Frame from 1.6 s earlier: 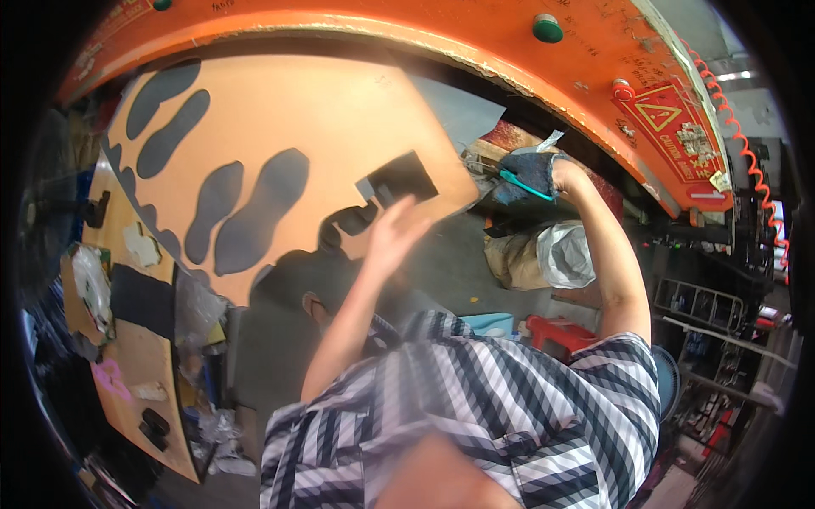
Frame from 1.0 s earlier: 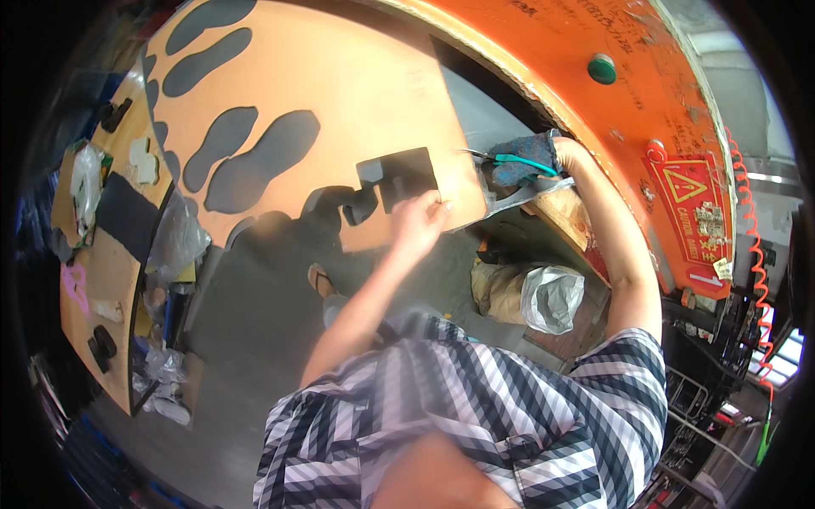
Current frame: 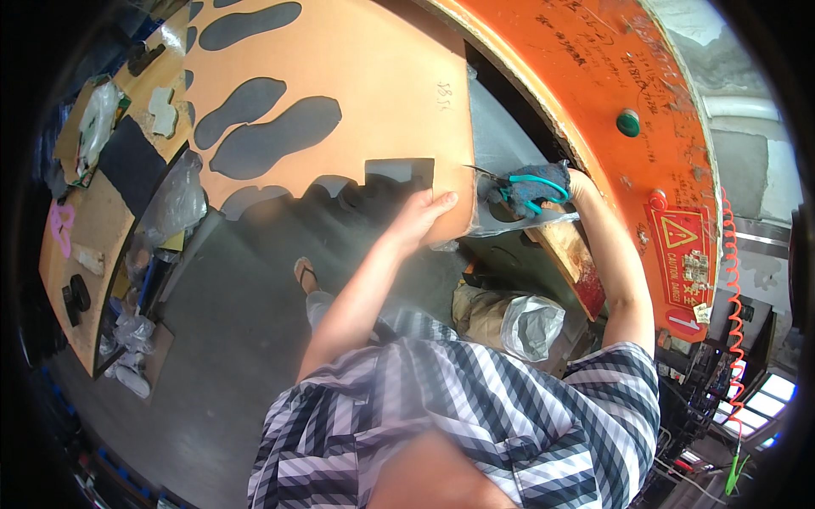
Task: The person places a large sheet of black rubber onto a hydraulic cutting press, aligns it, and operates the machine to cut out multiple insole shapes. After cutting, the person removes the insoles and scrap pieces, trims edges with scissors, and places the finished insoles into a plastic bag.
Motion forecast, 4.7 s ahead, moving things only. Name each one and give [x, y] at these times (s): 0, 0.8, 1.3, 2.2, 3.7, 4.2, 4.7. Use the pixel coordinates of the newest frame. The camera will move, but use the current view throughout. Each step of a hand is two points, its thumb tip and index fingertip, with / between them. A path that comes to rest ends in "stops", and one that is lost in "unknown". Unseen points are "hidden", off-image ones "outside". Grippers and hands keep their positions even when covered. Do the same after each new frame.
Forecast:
teal-handled scissors: [512, 181] [502, 182] [502, 183] [471, 172] [506, 201] [489, 208] [488, 215]
tan L-shaped sheet piece: [450, 219] [451, 222] [446, 224] [455, 241] [470, 247] [464, 248] [450, 273]
long dark grey rubber strip: [509, 223] [509, 223] [509, 223] [509, 223] [509, 223] [503, 237] [496, 252]
left hand: [455, 196]/[464, 197] [455, 201]/[463, 202] [452, 203]/[460, 204] [463, 238]/[466, 243] [480, 248]/[474, 230] [471, 252]/[456, 236] [456, 276]/[444, 262]
right hand: [525, 207]/[502, 197] [519, 213]/[494, 197] [513, 215]/[488, 196] [483, 206]/[470, 188] [514, 214]/[516, 211] [497, 216]/[490, 210] [482, 244]/[478, 226]

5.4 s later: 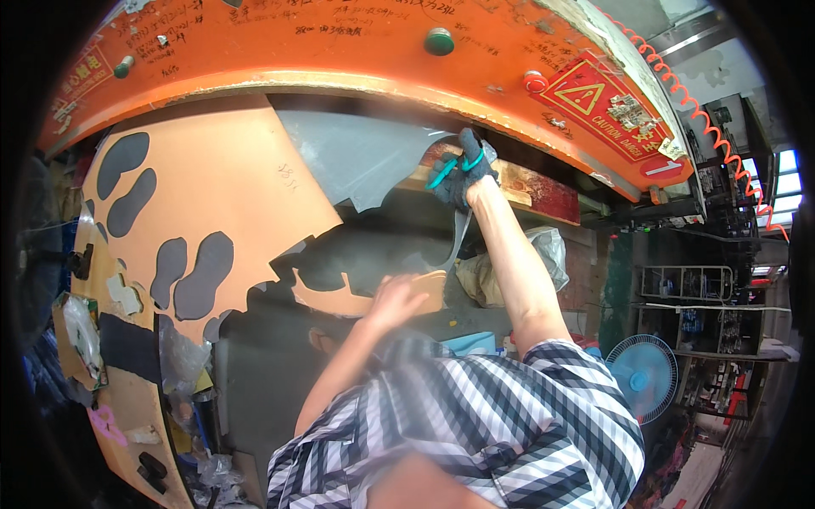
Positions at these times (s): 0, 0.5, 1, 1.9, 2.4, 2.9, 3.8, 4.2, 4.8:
teal-handled scissors: [448, 167] [443, 162] [443, 157] [440, 155] [463, 153] [574, 118] [305, 202] [191, 332] [161, 362]
tan L-shaped sheet piece: [420, 294] [416, 293] [403, 292] [383, 294] [341, 343] [246, 344] [223, 350] [185, 423] [163, 432]
long dark grey rubber strip: [458, 229] [455, 231] [449, 230] [431, 231] [408, 251] [243, 186] [140, 237] [96, 339] [129, 386]
left hand: [425, 297]/[418, 278] [421, 296]/[416, 281] [410, 292]/[406, 277] [392, 295]/[382, 286] [354, 340]/[351, 319] [253, 345]/[236, 314] [232, 351]/[199, 336] [183, 422]/[169, 410] [158, 430]/[153, 418]
right hand: [467, 130]/[448, 154] [460, 123]/[442, 144] [462, 118]/[446, 137] [457, 125]/[444, 142] [474, 126]/[462, 142] [527, 124]/[537, 91] [329, 231]/[279, 191] [211, 356]/[183, 326] [165, 373]/[165, 365]

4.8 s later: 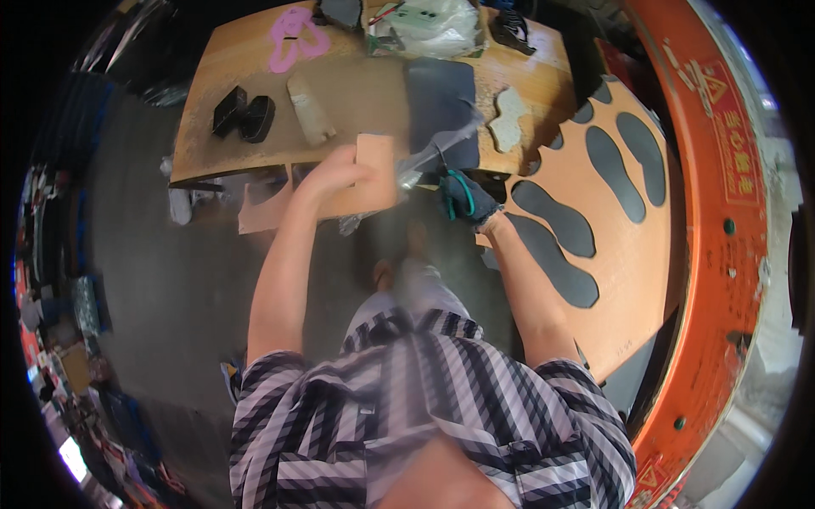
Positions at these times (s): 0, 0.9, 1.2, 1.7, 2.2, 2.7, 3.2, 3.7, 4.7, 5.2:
teal-handled scissors: [453, 181] [467, 172] [539, 163] [453, 165] [426, 171] [418, 159] [440, 173] [435, 174] [440, 183] [443, 190]
tan L-shaped sheet piece: [369, 181] [390, 103] [353, 39] [358, 103] [372, 115] [363, 124] [381, 165] [371, 145] [380, 162] [377, 170]
long dark grey rubber strip: [443, 143] [453, 77] [428, 120] [460, 87] [460, 88] [466, 83] [435, 90] stops
left hand: [375, 177]/[382, 162] [391, 90]/[393, 87] [335, 26]/[344, 23] [347, 109]/[351, 110] [366, 121]/[370, 122] [370, 140]/[371, 142] [394, 143]/[383, 135] [397, 134]/[391, 141] [403, 141]/[404, 150] [403, 149]/[404, 158]
right hand: [446, 190]/[444, 180] [464, 170]/[458, 172] [562, 157]/[530, 141] [465, 153]/[439, 155] [435, 154]/[417, 159] [412, 150]/[408, 153] [427, 186]/[429, 184] [447, 163]/[427, 170] [443, 173]/[433, 169] [450, 181]/[434, 175]

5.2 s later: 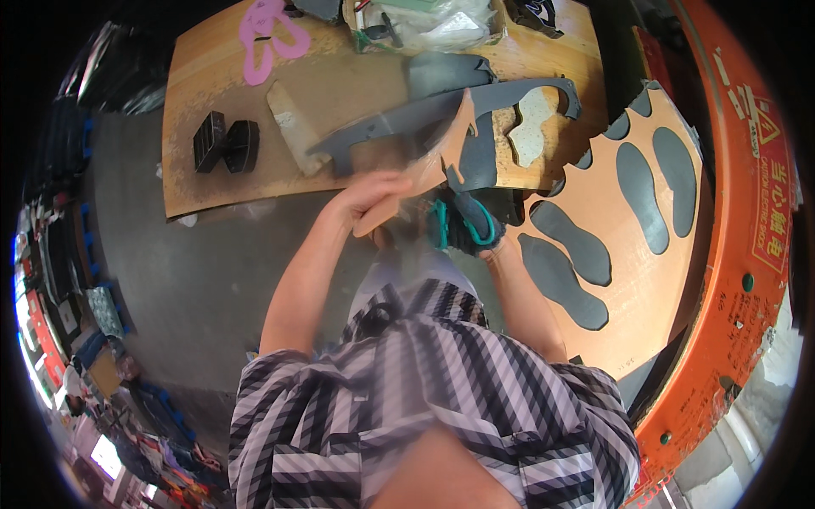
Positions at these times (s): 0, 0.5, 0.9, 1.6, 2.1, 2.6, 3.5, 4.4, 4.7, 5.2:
teal-handled scissors: [456, 214] [451, 195] [465, 193] [458, 164] [465, 164] [452, 170] [447, 157] [432, 175] [472, 212] [514, 190]
tan L-shaped sheet piece: [382, 206] [391, 198] [375, 167] [371, 166] [368, 174] [369, 176] [360, 176] [279, 209] [421, 149] [417, 132]
long dark grey rubber strip: [439, 109] [439, 109] [457, 102] [456, 94] [467, 106] [472, 106] [472, 106] [488, 101] [505, 89] [509, 87]
left hand: [409, 181]/[411, 188] [413, 177]/[409, 185] [371, 161]/[373, 148] [394, 140]/[390, 118] [397, 143]/[396, 135] [413, 139]/[404, 141] [412, 150]/[400, 153] [307, 167]/[315, 160] [457, 113]/[446, 102] [460, 104]/[451, 87]
right hand: [463, 204]/[446, 196] [439, 189]/[430, 193] [458, 182]/[448, 183] [453, 163]/[448, 164] [446, 173]/[442, 169] [436, 176]/[433, 170] [433, 153]/[428, 154] [415, 164]/[412, 167] [452, 208]/[452, 203] [501, 199]/[498, 196]

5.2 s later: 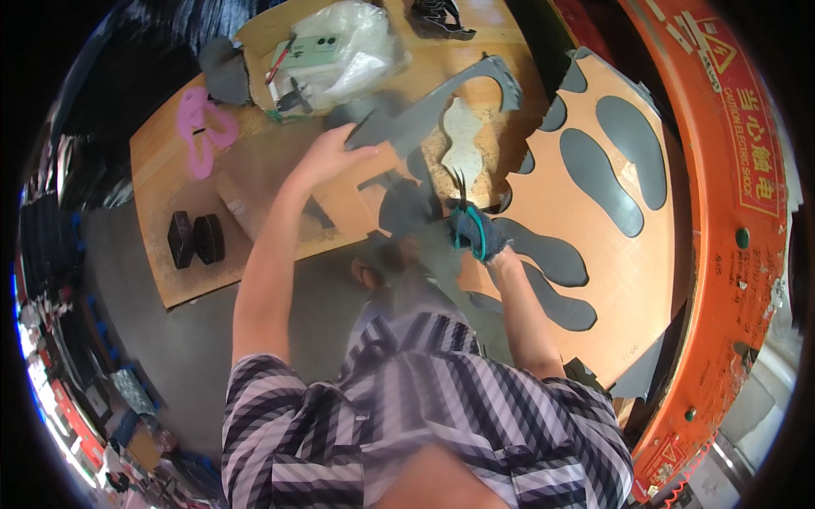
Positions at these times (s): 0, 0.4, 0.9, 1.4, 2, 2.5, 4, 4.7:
teal-handled scissors: [466, 214] [434, 208] [417, 237] [403, 220] [450, 192] [449, 156] [455, 168] [670, 314]
tan L-shaped sheet piece: [346, 193] [299, 260] [297, 271] [294, 257] [349, 240] [372, 223] [374, 241] [451, 256]
long dark grey rubber strip: [427, 115] [387, 178] [374, 202] [374, 192] [398, 177] [414, 172] [406, 169] [498, 215]
left hand: [377, 153]/[368, 136] [331, 222]/[332, 201] [331, 238]/[332, 228] [330, 227]/[330, 218] [371, 207]/[361, 183] [398, 189]/[382, 167] [390, 200]/[377, 165] [462, 249]/[486, 182]
right hand: [454, 227]/[453, 223] [433, 225]/[431, 218] [403, 249]/[397, 246] [380, 225]/[380, 220] [430, 204]/[432, 193] [471, 162]/[468, 159] [441, 162]/[444, 153] [674, 306]/[693, 296]

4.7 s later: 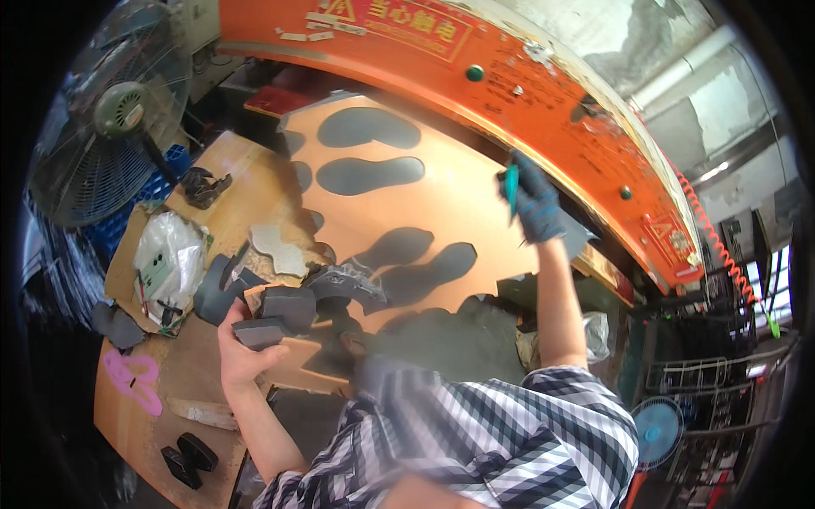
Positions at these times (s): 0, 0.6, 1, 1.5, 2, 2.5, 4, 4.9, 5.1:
teal-handled scissors: [512, 186] [604, 91] [609, 108] stops
tan L-shaped sheet piece: [290, 364] [392, 361] [426, 375] [372, 498] [365, 477] [383, 457] [446, 368] [427, 404] [448, 397]
long dark grey rubber strip: [299, 303] [416, 268] [450, 291] [330, 425] [289, 426] [321, 423] hidden [358, 405] [376, 383]
cardboard box lined with clear plastic bag: hidden hidden hidden hidden [288, 508] [288, 508] [326, 333] outside [240, 490]
left hand: [286, 353]/[263, 294] [399, 328]/[363, 266] [432, 348]/[393, 287] [352, 488]/[284, 437] [310, 471]/[292, 446] [332, 438]/[323, 431] [330, 353]/[329, 351] outside [279, 485]/[270, 472]
right hand: [502, 179]/[508, 152] [604, 80]/[606, 76] [602, 106]/[596, 87] [352, 413]/[335, 405] [332, 442]/[314, 433] [351, 457]/[342, 449] [435, 362]/[428, 358] [399, 405]/[398, 416] [425, 396]/[419, 406]

